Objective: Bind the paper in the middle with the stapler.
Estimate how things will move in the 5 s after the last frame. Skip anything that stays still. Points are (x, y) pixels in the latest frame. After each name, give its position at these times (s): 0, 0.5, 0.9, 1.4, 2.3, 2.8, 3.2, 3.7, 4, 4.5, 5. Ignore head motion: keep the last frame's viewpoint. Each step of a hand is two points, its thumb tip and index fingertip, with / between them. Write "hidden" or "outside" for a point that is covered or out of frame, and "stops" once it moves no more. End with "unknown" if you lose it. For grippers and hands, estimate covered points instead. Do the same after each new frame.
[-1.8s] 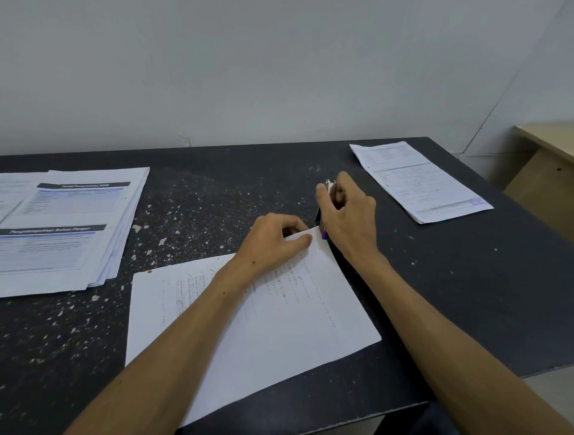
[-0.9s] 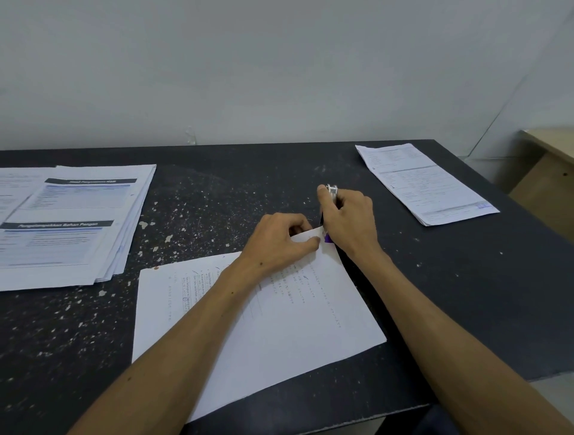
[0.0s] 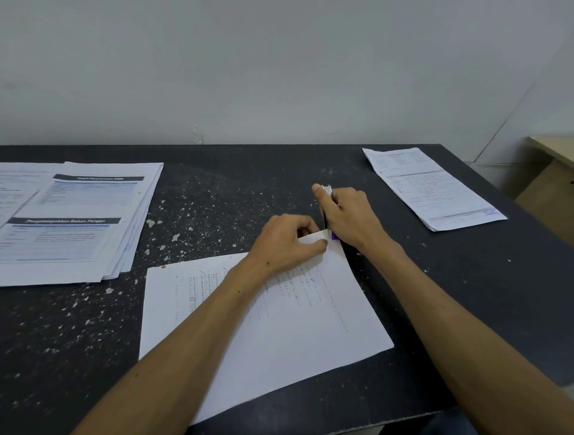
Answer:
white and purple stapler: (329, 211) (329, 212) (328, 212) (339, 214) (339, 215) (338, 214) (337, 216) (339, 214) (342, 216) (345, 216) (374, 204)
left hand: (322, 242)/(319, 243) (322, 241)/(320, 242) (322, 241)/(320, 242) (321, 240)/(318, 242) (325, 228)/(318, 241) (330, 231)/(324, 240) (326, 236)/(324, 241) (325, 235)/(322, 239) (325, 232)/(321, 238) (328, 235)/(325, 236) (325, 230)/(328, 229)
right hand: (315, 184)/(332, 217) (315, 185)/(332, 219) (316, 185)/(330, 219) (346, 184)/(341, 221) (351, 186)/(337, 221) (352, 186)/(338, 221) (349, 186)/(333, 220) (330, 197)/(332, 224) (334, 239)/(325, 228) (333, 239)/(328, 228) (369, 212)/(357, 213)

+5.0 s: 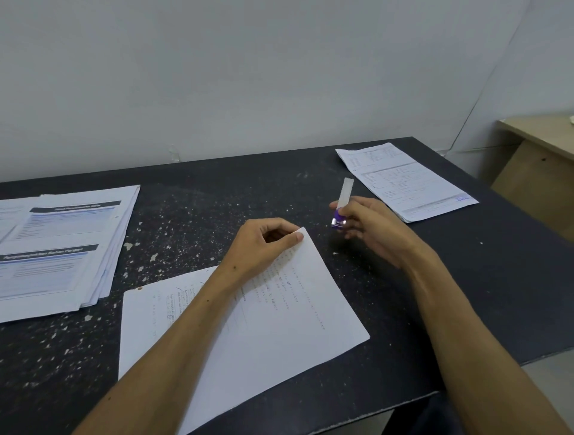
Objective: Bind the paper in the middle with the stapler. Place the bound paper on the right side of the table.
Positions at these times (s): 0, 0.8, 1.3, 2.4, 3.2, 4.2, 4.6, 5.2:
white and purple stapler: (343, 203) (345, 227) hidden hidden hidden (349, 225) stops
white text document with blue stamp: (240, 325) (238, 321) (242, 309) (248, 280) (240, 253) (321, 164) (377, 171) (378, 196)
left hand: (298, 234)/(301, 232) (299, 230)/(300, 232) (293, 219)/(297, 219) (278, 208)/(276, 201) (272, 180)/(275, 183) (296, 139)/(303, 138) (362, 166)/(367, 158) (374, 190)/(368, 183)
right hand: (339, 211)/(329, 214) (340, 236)/(354, 232) (305, 232)/(307, 228) (294, 206)/(294, 202) (302, 153)/(303, 151) (381, 152)/(377, 138) (434, 150)/(429, 145) (435, 181)/(440, 179)

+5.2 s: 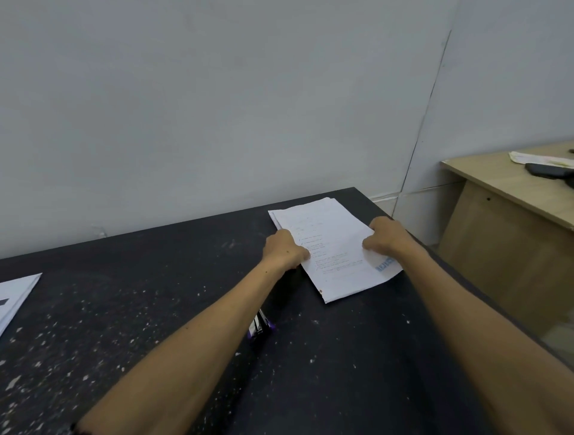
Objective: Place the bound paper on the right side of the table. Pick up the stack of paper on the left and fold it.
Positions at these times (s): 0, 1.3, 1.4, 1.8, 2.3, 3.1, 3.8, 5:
white text document with blue stamp: (332, 246) (328, 242) (327, 242) (327, 240) (342, 233) stops
paper stack with printed blue tables: (13, 298) (13, 298) (13, 298) (13, 298) (13, 298) (13, 298) (17, 330) (143, 204)
left hand: (302, 256)/(299, 248) (344, 298)/(307, 258) (344, 304)/(310, 266) (340, 292)/(311, 273) (252, 268)/(250, 270) outside outside outside
right hand: (368, 240)/(373, 239) (357, 239)/(370, 230) (357, 239)/(370, 231) (358, 246)/(372, 230) (286, 238)/(295, 223) (5, 353)/(11, 349) outside (97, 262)/(84, 242)

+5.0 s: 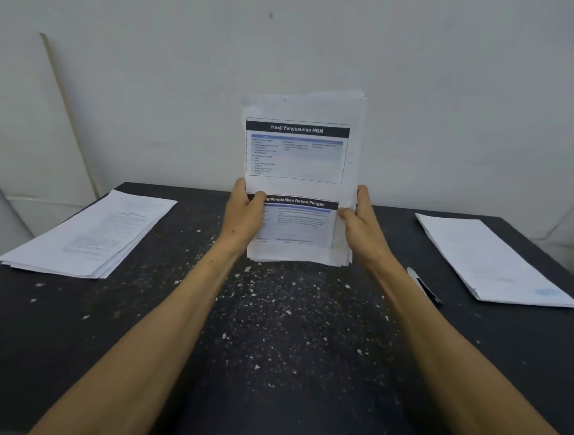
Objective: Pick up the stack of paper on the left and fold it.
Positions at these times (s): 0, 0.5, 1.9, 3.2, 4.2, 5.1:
paper stack with printed blue tables: (300, 179) (335, 197) (338, 192) (328, 187) (331, 187) (341, 202)
left hand: (260, 190)/(261, 182) (295, 187)/(290, 186) (294, 130)/(297, 109) (296, 173)/(292, 170) (292, 121)/(314, 114) (299, 103)/(298, 117)
right hand: (343, 205)/(338, 190) (372, 204)/(372, 203) (384, 143)/(392, 117) (363, 218)/(355, 212) (385, 131)/(370, 112) (404, 129)/(398, 128)

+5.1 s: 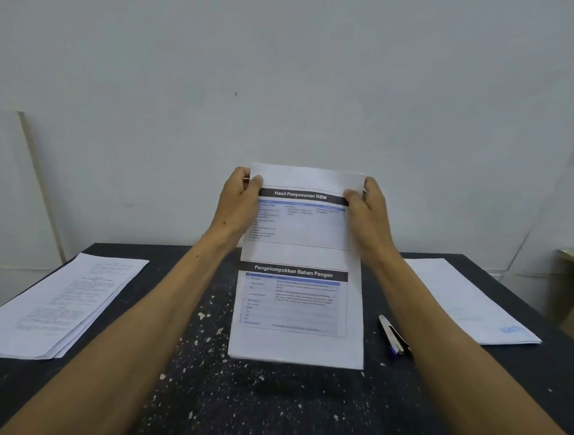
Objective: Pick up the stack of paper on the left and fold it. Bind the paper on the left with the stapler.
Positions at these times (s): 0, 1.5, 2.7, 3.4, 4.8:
white and purple stapler: (393, 336) (393, 336) (393, 336) (393, 336) (358, 306)
paper stack with printed blue tables: (300, 262) (286, 410) (284, 419) (283, 424) (282, 425)
left hand: (257, 173)/(258, 183) (324, 311)/(321, 319) (326, 317)/(325, 325) (331, 321)/(330, 329) (329, 325)/(329, 315)
right hand: (351, 191)/(347, 190) (341, 320)/(338, 324) (337, 319)/(335, 298) (335, 320)/(333, 312) (361, 290)/(351, 307)

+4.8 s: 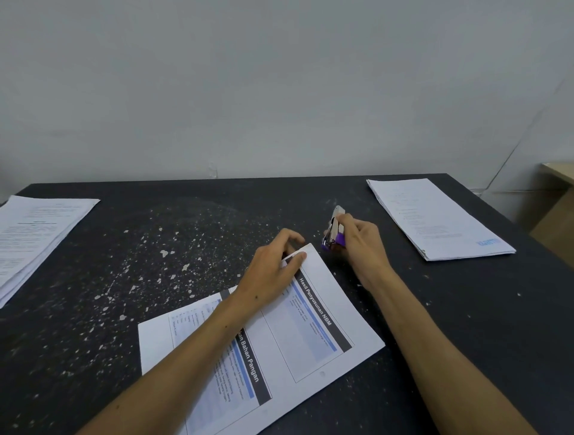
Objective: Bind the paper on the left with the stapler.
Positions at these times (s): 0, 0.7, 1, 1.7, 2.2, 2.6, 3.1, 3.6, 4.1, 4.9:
white and purple stapler: (335, 230) (331, 230) (327, 233) (324, 237) (323, 237) (322, 236) (322, 236) (322, 237) (320, 236) (328, 233)
left hand: (304, 252)/(303, 241) (303, 254)/(305, 243) (305, 255)/(308, 243) (305, 255)/(307, 241) (305, 256)/(307, 241) (306, 256)/(307, 243) (305, 257)/(306, 245) (313, 260)/(308, 248) (308, 257)/(307, 248) (303, 257)/(305, 244)
right hand: (339, 213)/(327, 231) (338, 215)/(335, 226) (327, 215)/(328, 231) (325, 219)/(323, 237) (325, 220)/(323, 236) (325, 218)/(324, 233) (322, 218)/(322, 232) (321, 220)/(322, 230) (309, 249)/(310, 240) (316, 241)/(316, 231)

